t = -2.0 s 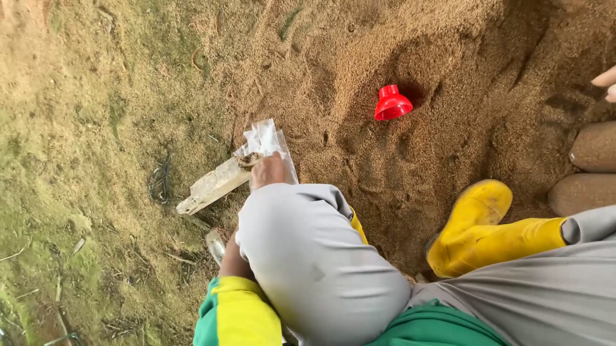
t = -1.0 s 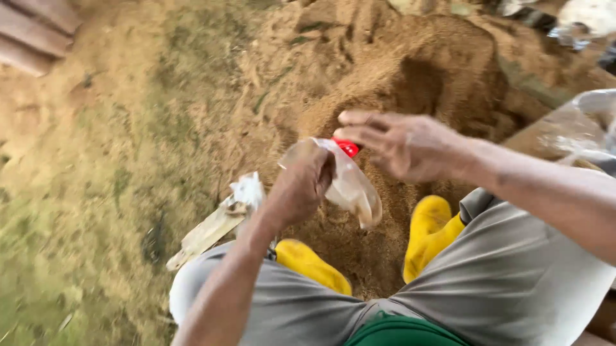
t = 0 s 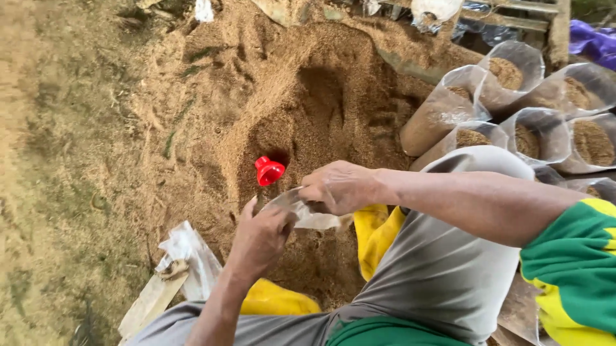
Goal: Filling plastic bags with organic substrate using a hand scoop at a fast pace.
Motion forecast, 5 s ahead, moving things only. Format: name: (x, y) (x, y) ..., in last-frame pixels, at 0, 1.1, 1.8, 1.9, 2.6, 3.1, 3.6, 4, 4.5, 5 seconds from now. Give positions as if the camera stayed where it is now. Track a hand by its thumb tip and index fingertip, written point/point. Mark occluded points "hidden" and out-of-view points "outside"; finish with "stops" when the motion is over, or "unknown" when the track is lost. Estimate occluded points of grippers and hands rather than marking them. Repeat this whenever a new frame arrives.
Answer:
red plastic funnel scoop: (269, 172) (269, 172) (260, 157) (267, 156) (278, 185) (260, 195) (373, 103) (326, 125) (318, 113) (314, 108)
clear plastic bag: (306, 211) (267, 216) (239, 202) (241, 201) (253, 189) (242, 179) (267, 178) (274, 167) (286, 156) (291, 157)
left hand: (292, 224)/(293, 224) (243, 221)/(249, 224) (214, 219)/(228, 219) (216, 218)/(229, 216) (235, 188)/(237, 200) (219, 173)/(224, 164) (238, 178)/(238, 164) (248, 170)/(252, 168) (267, 155)/(274, 145) (287, 140)/(286, 121)
right hand: (314, 210)/(316, 202) (279, 161)/(276, 167) (274, 154)/(275, 157) (278, 153)/(283, 155) (286, 192)/(276, 182) (266, 177)/(262, 159) (365, 113)/(381, 99) (322, 136)/(332, 123) (319, 116)/(325, 115) (320, 111)/(325, 104)

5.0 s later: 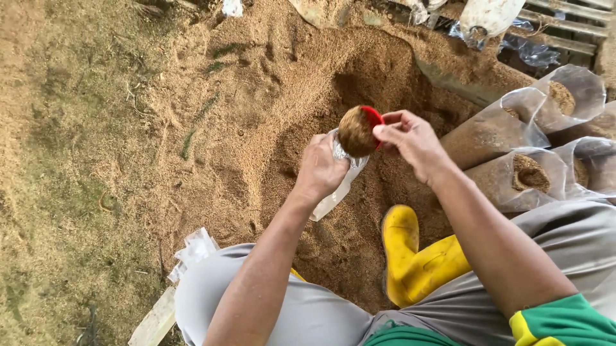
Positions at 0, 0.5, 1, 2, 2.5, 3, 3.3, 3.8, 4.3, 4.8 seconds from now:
red plastic funnel scoop: (369, 125) (334, 150) (355, 113) (370, 109) (378, 107) (341, 137) (332, 139) (413, 104) (411, 87) (368, 99)
clear plastic bag: (343, 178) (321, 197) (324, 170) (307, 153) (330, 146) (327, 163) (324, 163) (320, 160) (330, 165) (336, 164)
left hand: (342, 160)/(338, 138) (334, 176)/(325, 149) (315, 177)/(309, 144) (303, 172)/(294, 151) (326, 164)/(317, 142) (327, 165)/(317, 139) (328, 167)/(321, 147) (308, 184)/(301, 151) (320, 194)/(305, 154) (325, 187)/(310, 150)
right hand: (378, 130)/(382, 122) (339, 171)/(349, 147) (369, 121)/(391, 105) (334, 161)/(338, 161) (381, 108)/(388, 108) (339, 155)/(361, 126) (331, 157)/(356, 131) (413, 108)/(435, 109) (402, 98)/(422, 89) (367, 105)/(371, 105)

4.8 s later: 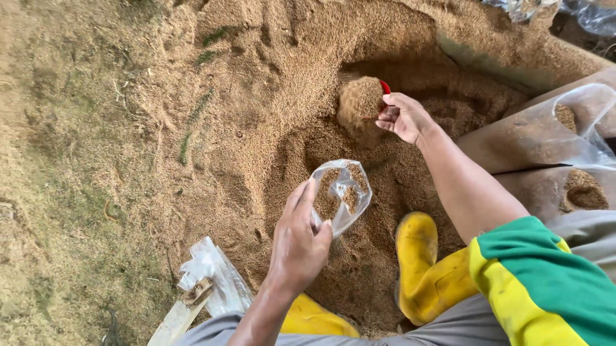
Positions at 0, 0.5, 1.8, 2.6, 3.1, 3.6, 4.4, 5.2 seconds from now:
red plastic funnel scoop: (382, 92) (379, 120) (354, 119) (391, 103) (370, 119) (377, 114) (331, 172) (402, 80)
clear plastic bag: (341, 195) (334, 194) (322, 207) (326, 195) (324, 199) (326, 195) (316, 220) (316, 203)
left hand: (327, 224)/(308, 177) (320, 213)/(315, 171) (308, 228)/(299, 182) (308, 227)/(294, 182) (304, 234)/(296, 184) (310, 222)/(299, 178) (313, 218)/(304, 171) (304, 229)/(291, 181)
right hand: (382, 100)/(387, 99) (385, 121)/(383, 114) (359, 133)/(386, 108) (386, 115)/(402, 104) (369, 121)/(375, 120) (386, 116)/(391, 115) (331, 196)/(346, 159) (403, 87)/(431, 78)

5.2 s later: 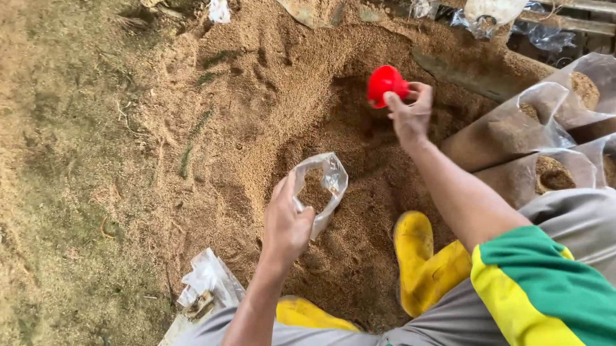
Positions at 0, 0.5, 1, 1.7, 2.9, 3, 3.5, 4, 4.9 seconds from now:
red plastic funnel scoop: (386, 86) (428, 78) (371, 89) (365, 118) (324, 157) (338, 131) (406, 120) (351, 128) (360, 121)
clear plastic bag: (320, 190) (323, 182) (324, 181) (329, 182) (317, 204) (315, 198) (317, 187) (314, 186) (319, 192)
left hand: (310, 214)/(295, 173) (314, 213)/(294, 174) (315, 213)/(295, 175) (318, 197)/(308, 162) (304, 212)/(296, 174) (309, 206)/(302, 167) (306, 220)/(301, 180) (301, 219)/(294, 179) (314, 210)/(299, 172)
right hand: (388, 92)/(411, 84) (419, 87)/(439, 79) (369, 96)/(373, 87) (375, 121)/(376, 117) (332, 178)/(349, 144) (346, 148)/(365, 118) (398, 131)/(417, 120) (346, 140)/(359, 129) (366, 119)/(369, 115)

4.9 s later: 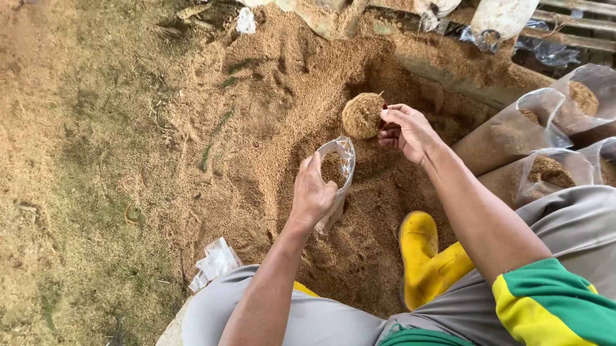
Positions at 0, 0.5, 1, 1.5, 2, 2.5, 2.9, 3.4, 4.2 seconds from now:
red plastic funnel scoop: (375, 115) (343, 150) (329, 159) (379, 102) (427, 87) (389, 82) (367, 113) (373, 122) (343, 161)
clear plastic bag: (336, 174) (331, 192) (328, 199) (333, 177) (339, 172) (332, 174) (335, 175) (338, 171) (333, 196)
left hand: (331, 189)/(318, 156) (333, 192)/(319, 157) (323, 200)/(313, 162) (326, 204)/(314, 165) (338, 202)/(318, 164) (331, 202)/(314, 168) (331, 204)/(313, 168) (332, 197)/(322, 159) (332, 203)/(315, 166)
right hand: (381, 112)/(384, 111) (340, 164)/(353, 146) (337, 176)/(336, 153) (381, 113)/(401, 99) (418, 95)/(436, 85) (384, 92)/(397, 76) (373, 115)/(371, 111) (379, 123)/(379, 118) (340, 179)/(347, 157)

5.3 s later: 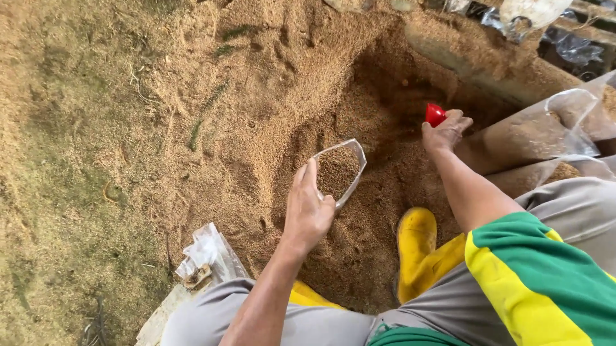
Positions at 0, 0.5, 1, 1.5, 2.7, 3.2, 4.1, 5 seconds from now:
red plastic funnel scoop: (435, 115) (361, 122) (356, 130) (381, 104) (337, 161) (390, 98) (360, 104) (369, 109)
clear plastic bag: (339, 172) (336, 168) (336, 172) (342, 171) (332, 206) (337, 178) (333, 173) (336, 178)
left hand: (327, 204)/(314, 160) (326, 200)/(312, 157) (322, 204)/(309, 162) (331, 200)/(320, 156) (341, 208)/(318, 163) (323, 210)/(310, 167) (321, 207)/(305, 164) (316, 200)/(315, 166)
right hand: (425, 124)/(447, 116) (353, 134)/(369, 121) (361, 132)/(365, 127) (387, 106)/(389, 104) (344, 190)/(350, 161) (392, 104)/(417, 91) (356, 118)/(366, 98) (373, 110)/(372, 107)

